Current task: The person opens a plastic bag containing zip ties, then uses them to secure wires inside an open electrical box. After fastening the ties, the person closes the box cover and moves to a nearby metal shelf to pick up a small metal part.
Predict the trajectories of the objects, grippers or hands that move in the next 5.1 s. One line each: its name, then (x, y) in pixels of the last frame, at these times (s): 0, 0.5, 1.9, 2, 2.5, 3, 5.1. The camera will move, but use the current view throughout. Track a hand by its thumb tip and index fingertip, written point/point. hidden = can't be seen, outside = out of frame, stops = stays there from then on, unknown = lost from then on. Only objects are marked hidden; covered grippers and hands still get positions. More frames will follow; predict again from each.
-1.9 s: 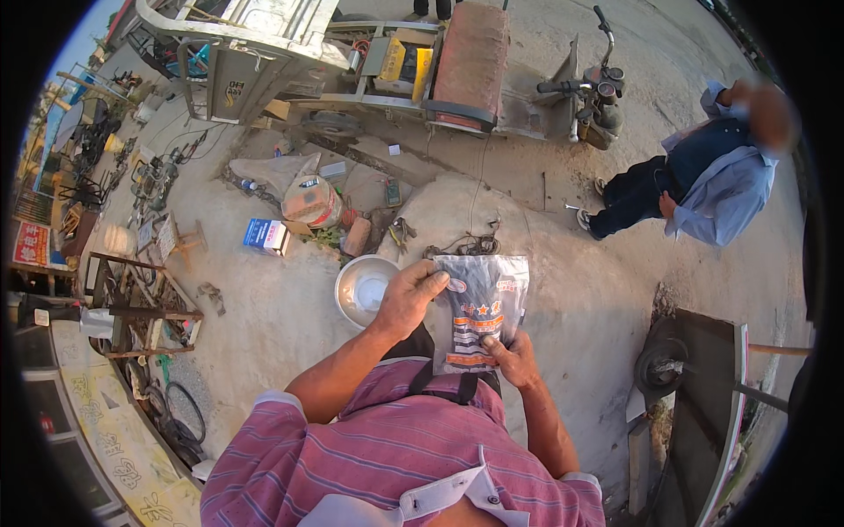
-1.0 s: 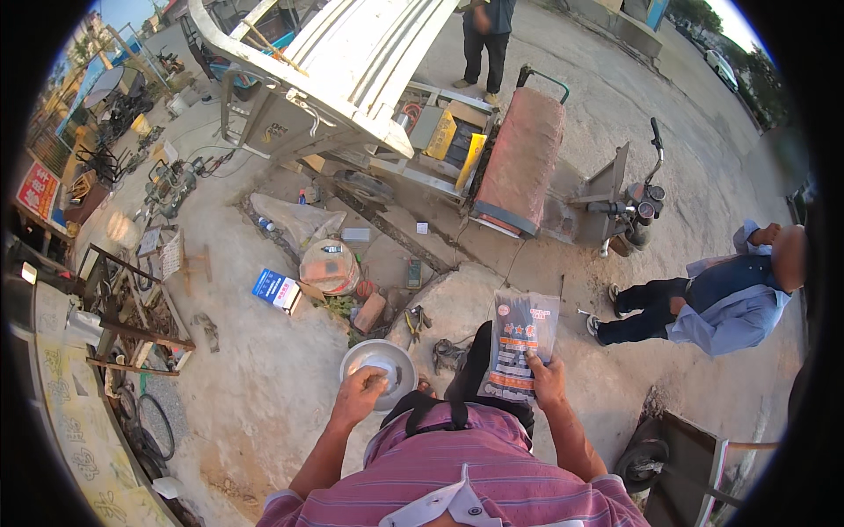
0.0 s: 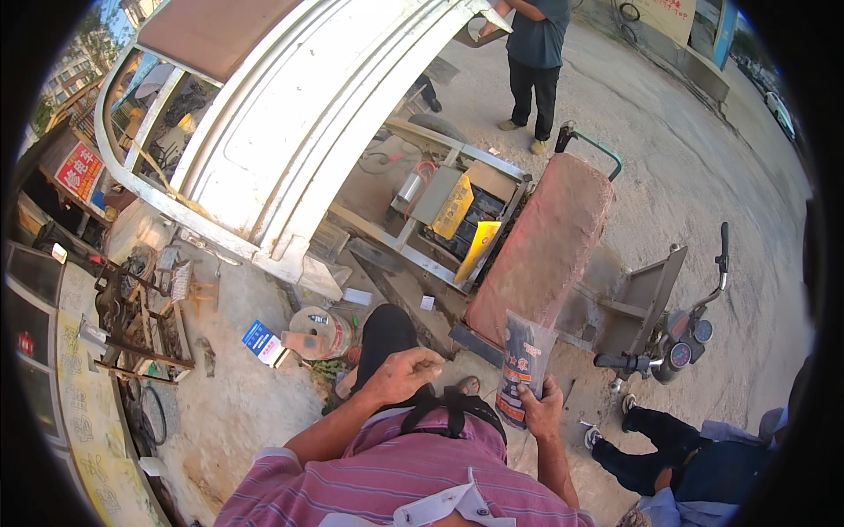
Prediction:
clear plastic bag of zip ties: (524, 369) (557, 359) (474, 172) (470, 174) (446, 193) (442, 198) (448, 184)
left hand: (437, 371)/(439, 364) (512, 322)/(513, 315) (448, 155)/(436, 144) (445, 161)/(441, 158) (446, 198)/(444, 196) (430, 193)/(436, 194) (447, 191)/(442, 183)
right hand: (520, 387)/(525, 383) (549, 380)/(558, 379) (476, 178)/(481, 179) (470, 179)/(476, 180) (451, 208)/(452, 200) (452, 201)/(458, 199) (453, 195)/(453, 197)

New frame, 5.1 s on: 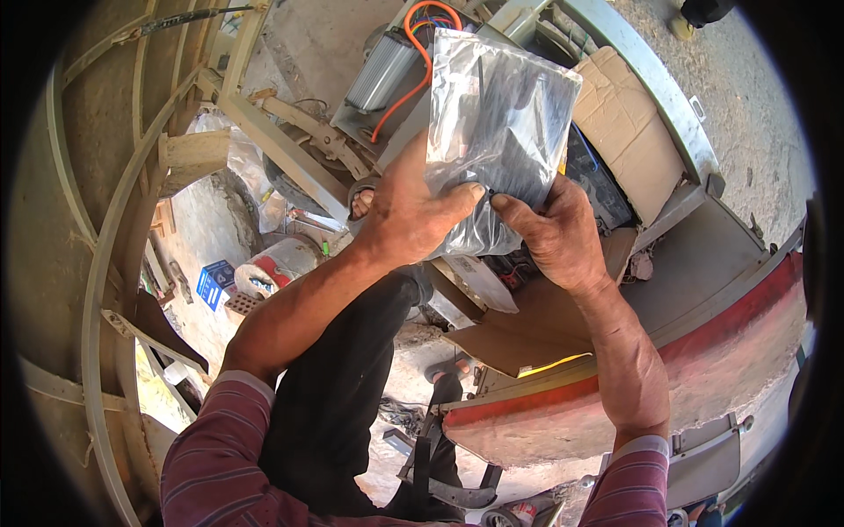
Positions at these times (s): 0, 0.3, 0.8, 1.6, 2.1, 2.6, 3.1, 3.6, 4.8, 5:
clear plastic bag of zip ties: (493, 142) (507, 141) (483, 186) (493, 181) (493, 185) (495, 183) (486, 188) (485, 191) (494, 202) (491, 202)
left hand: (477, 186)/(469, 133) (470, 196)/(471, 144) (430, 132)/(444, 123) (486, 188)/(502, 180) (477, 180)/(492, 177) (490, 194)/(496, 186) (483, 195)/(486, 194) (473, 192)/(479, 183) (489, 200)/(490, 196) (485, 204)/(484, 200)
right hand: (496, 204)/(499, 187) (507, 191)/(508, 174) (515, 176)/(507, 171) (502, 197)/(507, 188) (507, 188)/(507, 190) (504, 196)/(505, 197) (499, 202)/(499, 199) (499, 214)/(503, 212) (502, 210)/(510, 200) (498, 214)/(507, 203)

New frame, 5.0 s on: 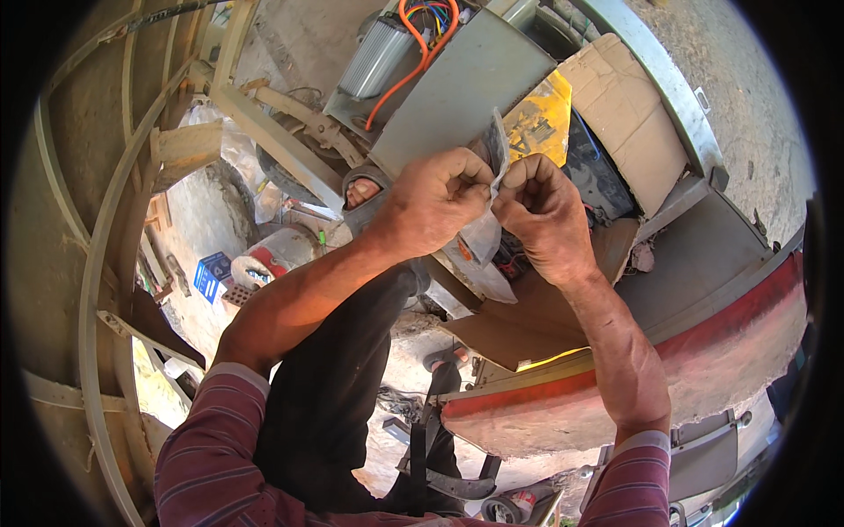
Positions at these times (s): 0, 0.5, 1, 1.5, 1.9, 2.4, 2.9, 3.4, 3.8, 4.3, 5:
clear plastic bag of zip ties: (489, 191) (483, 190) (484, 194) (472, 207) (476, 199) (486, 203) (494, 205) (491, 198) (502, 188) (500, 197) (504, 202)
single black zip tie: hidden hidden hidden hidden hidden hidden hidden (478, 152) (408, 98) (447, 132) (530, 102)
left hand: (483, 194)/(482, 189) (459, 184)/(460, 180) (478, 187)/(476, 178) (450, 157)/(448, 157) (447, 154)/(450, 147) (474, 181)/(478, 159) (488, 171)/(490, 160) (458, 135)/(458, 125) (329, 78)/(344, 72) (395, 87)/(407, 87) (432, 69)/(428, 64)
right hand: (496, 204)/(506, 193) (509, 206)/(505, 186) (502, 202)/(501, 195) (494, 226)/(497, 231) (501, 207)/(505, 212) (492, 216)/(499, 219) (497, 210)/(509, 215) (516, 195)/(519, 199) (546, 154)/(554, 150) (499, 200)/(498, 178) (532, 172)/(535, 176)

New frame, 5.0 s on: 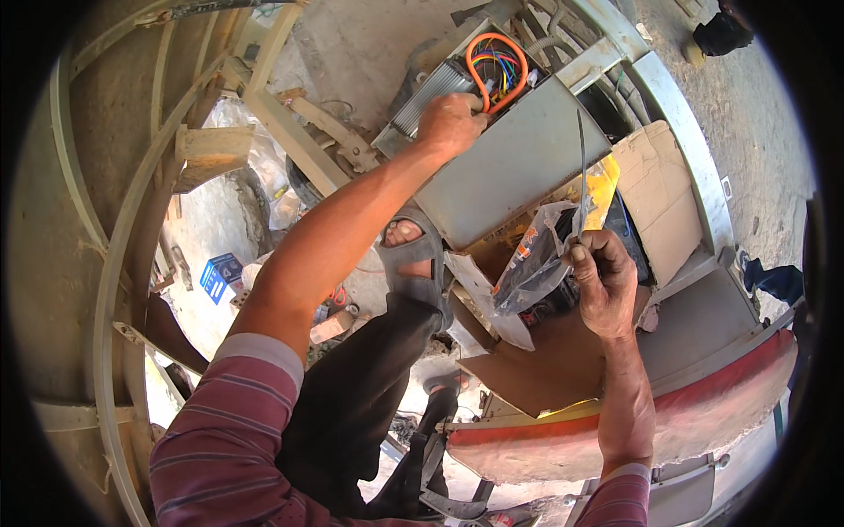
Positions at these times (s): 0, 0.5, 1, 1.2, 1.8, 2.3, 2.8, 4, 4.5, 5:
single black zip tie: (583, 182) (582, 181) (564, 193) (563, 195) (551, 181) (533, 164) (545, 155) (527, 124) (531, 115) (511, 112)
looped orange cable: (497, 72) (497, 69) (497, 71) (497, 72) (489, 65) (443, 67) (449, 75) (464, 74) stops
right hand: (575, 249)/(575, 251) (574, 251)/(575, 252) (568, 254)/(568, 246) (566, 258)/(564, 238) (561, 216)/(548, 202) (543, 178)/(527, 164) (574, 184)/(545, 155) (548, 134)/(530, 123) (553, 122)/(530, 110) (531, 113)/(515, 104)

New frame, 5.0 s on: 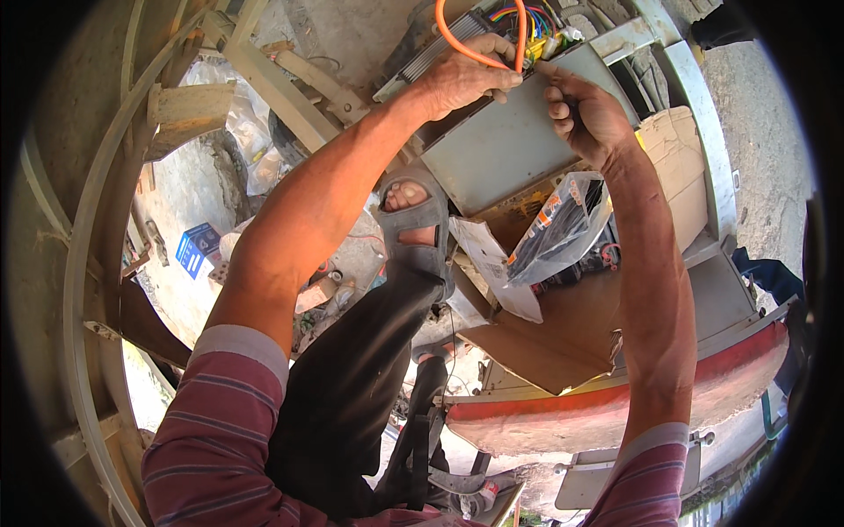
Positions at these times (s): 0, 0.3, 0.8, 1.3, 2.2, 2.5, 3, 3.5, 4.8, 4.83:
single black zip tie: (534, 74) (526, 74) (522, 78) (520, 79) (499, 107) (511, 112) (511, 94) (513, 86) stops
looped orange cable: (483, 29) (480, 30) (499, 29) (506, 28) (492, 35) (483, 36) (471, 32) (468, 34) stops
left hand: (523, 80)/(520, 67) (517, 83)/(518, 64) (516, 81)/(519, 70) (514, 72)/(520, 60) (512, 86)/(506, 88) (513, 86)/(510, 86) (499, 70)/(498, 73) (488, 65)/(488, 68) (487, 69)/(492, 72) (488, 70)/(493, 72)
right hand: (557, 77)/(537, 66) (547, 68)/(525, 63) (538, 74)/(521, 74) (525, 76)/(515, 76) (524, 87)/(517, 94) (522, 89)/(517, 96) (523, 88)/(514, 95) (525, 84)/(515, 93) stops

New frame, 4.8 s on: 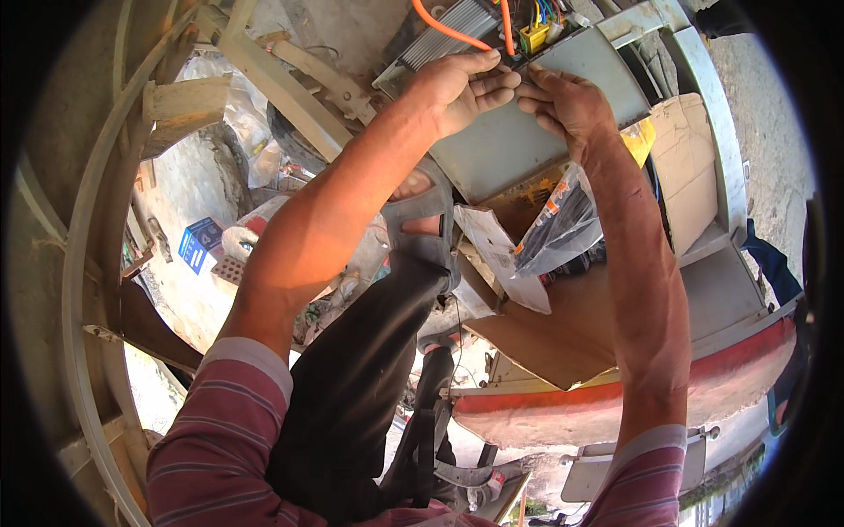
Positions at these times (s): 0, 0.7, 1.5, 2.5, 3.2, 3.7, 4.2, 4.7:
single black zip tie: (518, 67) (526, 70) (531, 73) (526, 76) (524, 90) (515, 83) (510, 93) (504, 92)
left hand: (491, 53)/(497, 56) (501, 59)/(502, 62) (537, 86)/(533, 96) (524, 78)/(529, 84) (507, 58)/(509, 68) stops
right hand: (530, 64)/(521, 77) (541, 93)/(531, 96) (549, 93)/(551, 101) (538, 95)/(546, 103) (539, 111)/(548, 118) (522, 88)/(532, 106) (510, 120)/(519, 139) (507, 119)/(509, 138)

